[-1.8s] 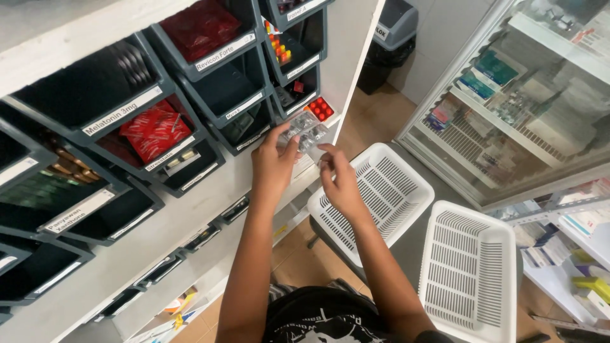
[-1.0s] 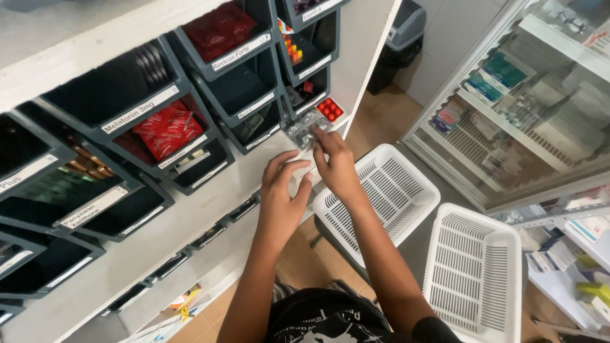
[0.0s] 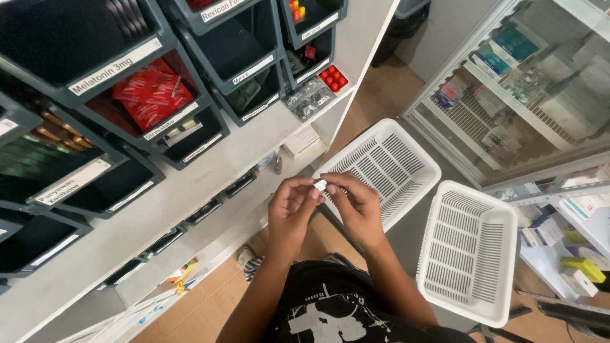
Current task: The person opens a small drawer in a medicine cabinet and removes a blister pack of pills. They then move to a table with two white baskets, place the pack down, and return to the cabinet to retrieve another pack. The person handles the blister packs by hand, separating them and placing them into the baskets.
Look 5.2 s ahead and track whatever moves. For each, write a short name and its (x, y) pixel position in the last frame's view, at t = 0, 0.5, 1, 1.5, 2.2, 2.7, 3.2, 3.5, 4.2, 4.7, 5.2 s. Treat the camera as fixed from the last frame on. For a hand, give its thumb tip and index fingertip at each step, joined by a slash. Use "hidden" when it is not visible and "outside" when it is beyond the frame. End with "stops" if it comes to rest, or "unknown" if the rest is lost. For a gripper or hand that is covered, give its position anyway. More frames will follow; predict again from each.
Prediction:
small white blister piece: (320, 185) (318, 201) (313, 210) (311, 217) (315, 218) (315, 219) (318, 220) (321, 222) (324, 219) (305, 206) (289, 207)
left hand: (315, 192)/(313, 183) (324, 209)/(324, 193) (322, 216)/(313, 198) (320, 217)/(307, 208) (306, 224)/(319, 196) (304, 230)/(319, 199) (310, 227)/(314, 200) (314, 230)/(313, 213) (321, 233)/(317, 213) (306, 216)/(298, 203) (290, 216)/(283, 203)
right hand: (330, 190)/(323, 179) (327, 203)/(321, 195) (328, 214)/(327, 203) (328, 219)/(321, 209) (323, 225)/(322, 213) (321, 229)/(323, 216) (321, 230)/(326, 217) (325, 232)/(329, 218) (327, 228)/(331, 214) (341, 151)/(327, 131) (346, 109)/(344, 98)

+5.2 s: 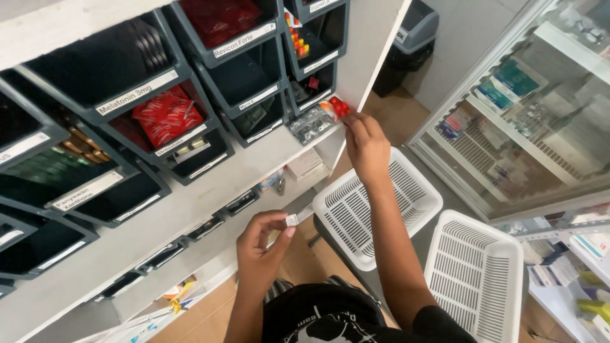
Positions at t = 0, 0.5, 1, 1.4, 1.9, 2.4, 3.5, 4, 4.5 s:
small white blister piece: (292, 220) (288, 217) (284, 225) (281, 229) (286, 233) (318, 240) (406, 248) (428, 252) (415, 247)
red pill blister pack with white foil back: (339, 108) (302, 215) (304, 225) (303, 235) (298, 237) (334, 243) (442, 260) (464, 255) (451, 250)
left hand: (292, 229)/(286, 216) (291, 227)/(284, 212) (282, 234)/(278, 217) (280, 237)/(277, 223) (285, 241)/(283, 228) (319, 248)/(316, 234) (408, 254)/(409, 244) (432, 261)/(430, 248) (415, 254)/(411, 241)
right hand: (348, 130)/(346, 120) (317, 206)/(317, 199) (316, 226)/(314, 203) (312, 231)/(306, 210) (307, 236)/(307, 219) (336, 241)/(339, 222) (429, 255)/(434, 238) (444, 256)/(450, 235) (434, 252)/(442, 232)

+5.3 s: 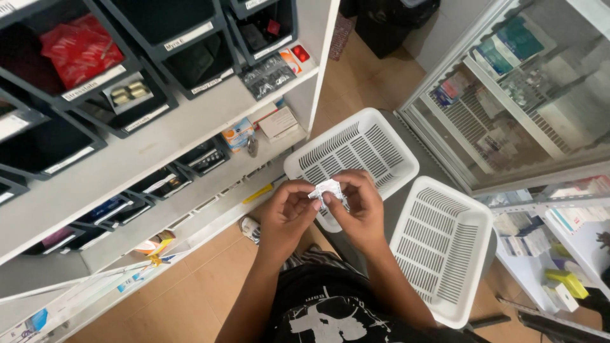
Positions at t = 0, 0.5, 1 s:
red pill blister pack with white foil back: (329, 192) (282, 170) (259, 153)
small blister pack with two red pills: (300, 53) (300, 53) (317, 79)
left hand: (317, 205)/(313, 190) (271, 173)/(265, 165) (245, 156)/(240, 151)
right hand: (327, 198)/(334, 179) (323, 131)/(309, 105) (316, 87)/(309, 78)

